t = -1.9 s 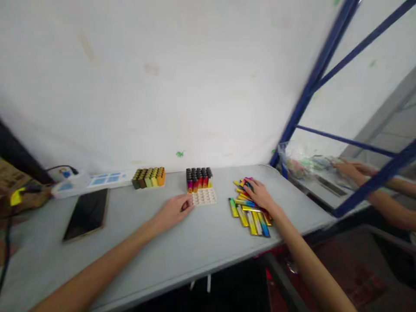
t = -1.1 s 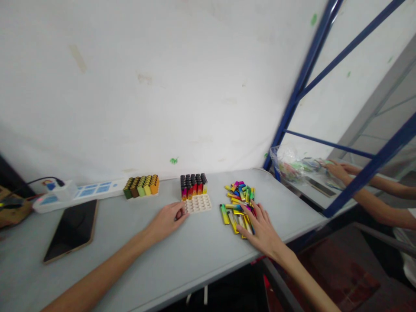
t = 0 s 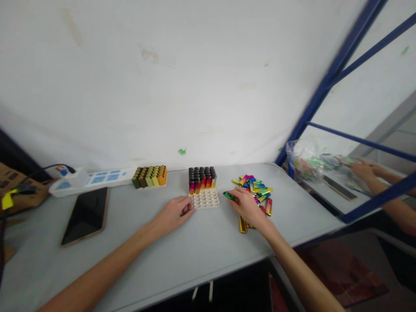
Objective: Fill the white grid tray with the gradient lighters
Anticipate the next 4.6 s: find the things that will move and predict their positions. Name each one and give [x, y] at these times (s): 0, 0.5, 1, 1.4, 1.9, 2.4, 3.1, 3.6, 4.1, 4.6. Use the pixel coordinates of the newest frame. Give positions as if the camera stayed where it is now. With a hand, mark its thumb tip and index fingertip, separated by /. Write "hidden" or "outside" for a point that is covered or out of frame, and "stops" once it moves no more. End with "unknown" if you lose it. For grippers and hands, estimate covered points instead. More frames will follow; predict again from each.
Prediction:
green-yellow gradient lighter: [231, 197] [219, 188] [203, 189] stops
blue-yellow gradient lighter: hidden hidden hidden hidden [237, 197] [232, 205] [217, 185] [212, 185] [209, 187] [209, 190]
right hand: [229, 200]/[225, 198] [218, 188]/[219, 181] [205, 187]/[201, 184] [212, 184]/[209, 175] [240, 193]/[237, 191] [234, 204]/[234, 200] [217, 185]/[217, 184] [210, 188]/[211, 183] [210, 185]/[208, 185] [219, 184]/[219, 184]

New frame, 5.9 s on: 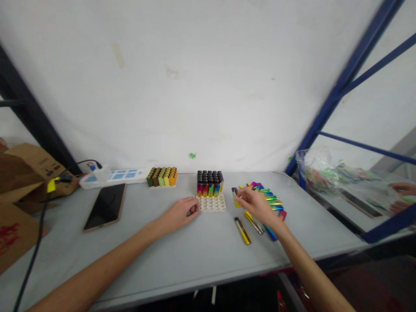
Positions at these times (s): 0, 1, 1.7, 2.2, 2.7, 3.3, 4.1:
silver-gold gradient lighter: [236, 198] [221, 189] [223, 191] [221, 188] stops
silver-gold gradient lighter: [242, 231] [242, 231] [242, 231] [242, 231] [225, 213] [198, 188] [195, 193]
right hand: [236, 199]/[237, 198] [222, 188]/[218, 185] [224, 191]/[222, 185] [234, 212]/[242, 212] [221, 213]/[221, 210] [205, 192]/[206, 187] [194, 190]/[202, 192]

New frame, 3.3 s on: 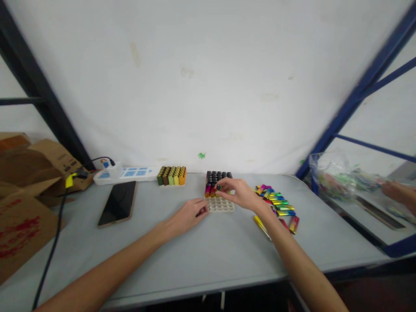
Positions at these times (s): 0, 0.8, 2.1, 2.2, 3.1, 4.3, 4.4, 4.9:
right hand: [216, 194]/[216, 189] [204, 192]/[212, 193] [245, 181]/[246, 190] [255, 188]/[256, 194] [251, 212]/[251, 211] [250, 209]/[250, 210] stops

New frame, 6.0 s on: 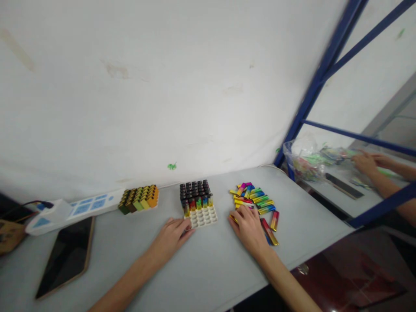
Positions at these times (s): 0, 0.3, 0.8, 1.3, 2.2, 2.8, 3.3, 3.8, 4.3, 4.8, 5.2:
silver-gold gradient lighter: [234, 220] [234, 220] [234, 220] [235, 217] [233, 224] [192, 210] [190, 212] [197, 201] [194, 210] stops
right hand: [231, 217]/[231, 216] [231, 217]/[232, 216] [231, 217]/[232, 217] [231, 218]/[229, 211] [230, 224]/[226, 220] [191, 208]/[192, 203] [190, 214]/[190, 207] [199, 205]/[192, 198] [198, 210]/[196, 202] [197, 209]/[196, 204] [196, 211]/[192, 205]

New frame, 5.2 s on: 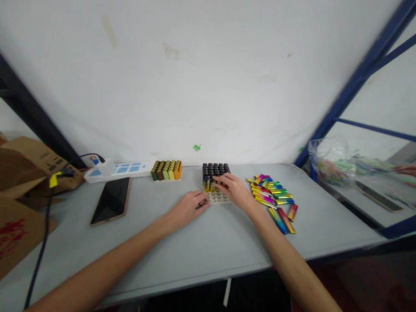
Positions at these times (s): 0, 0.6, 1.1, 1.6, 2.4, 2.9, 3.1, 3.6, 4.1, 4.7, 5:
silver-gold gradient lighter: [261, 200] [263, 200] [248, 191] [225, 183] [218, 186] stops
pink-gold gradient lighter: hidden hidden hidden hidden [265, 197] [265, 197] [265, 197] [265, 197] [260, 194] [242, 180] [231, 185]
right hand: [216, 185]/[212, 181] [266, 203]/[266, 200] [251, 196]/[251, 192] [226, 186]/[223, 182] [222, 185]/[219, 179] [222, 189]/[216, 179] [223, 187]/[217, 176] [263, 192]/[264, 196] [264, 196]/[260, 191] [241, 182]/[238, 181] [228, 185]/[228, 179]

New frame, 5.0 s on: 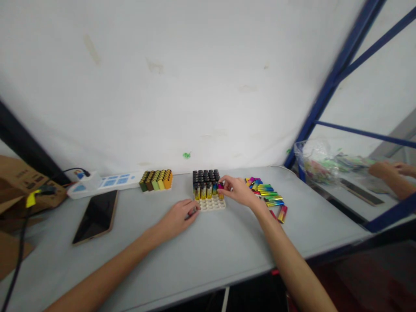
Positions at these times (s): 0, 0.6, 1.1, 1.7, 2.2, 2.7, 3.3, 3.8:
gold gradient lighter: hidden hidden hidden [254, 195] [254, 195] [254, 195] [250, 195] [228, 178]
right hand: [219, 191]/[219, 185] [220, 189]/[218, 186] [223, 187]/[218, 181] [217, 191]/[217, 187] [220, 190]/[218, 186] [219, 190]/[215, 185] [253, 198]/[250, 196] [228, 178]/[228, 176]

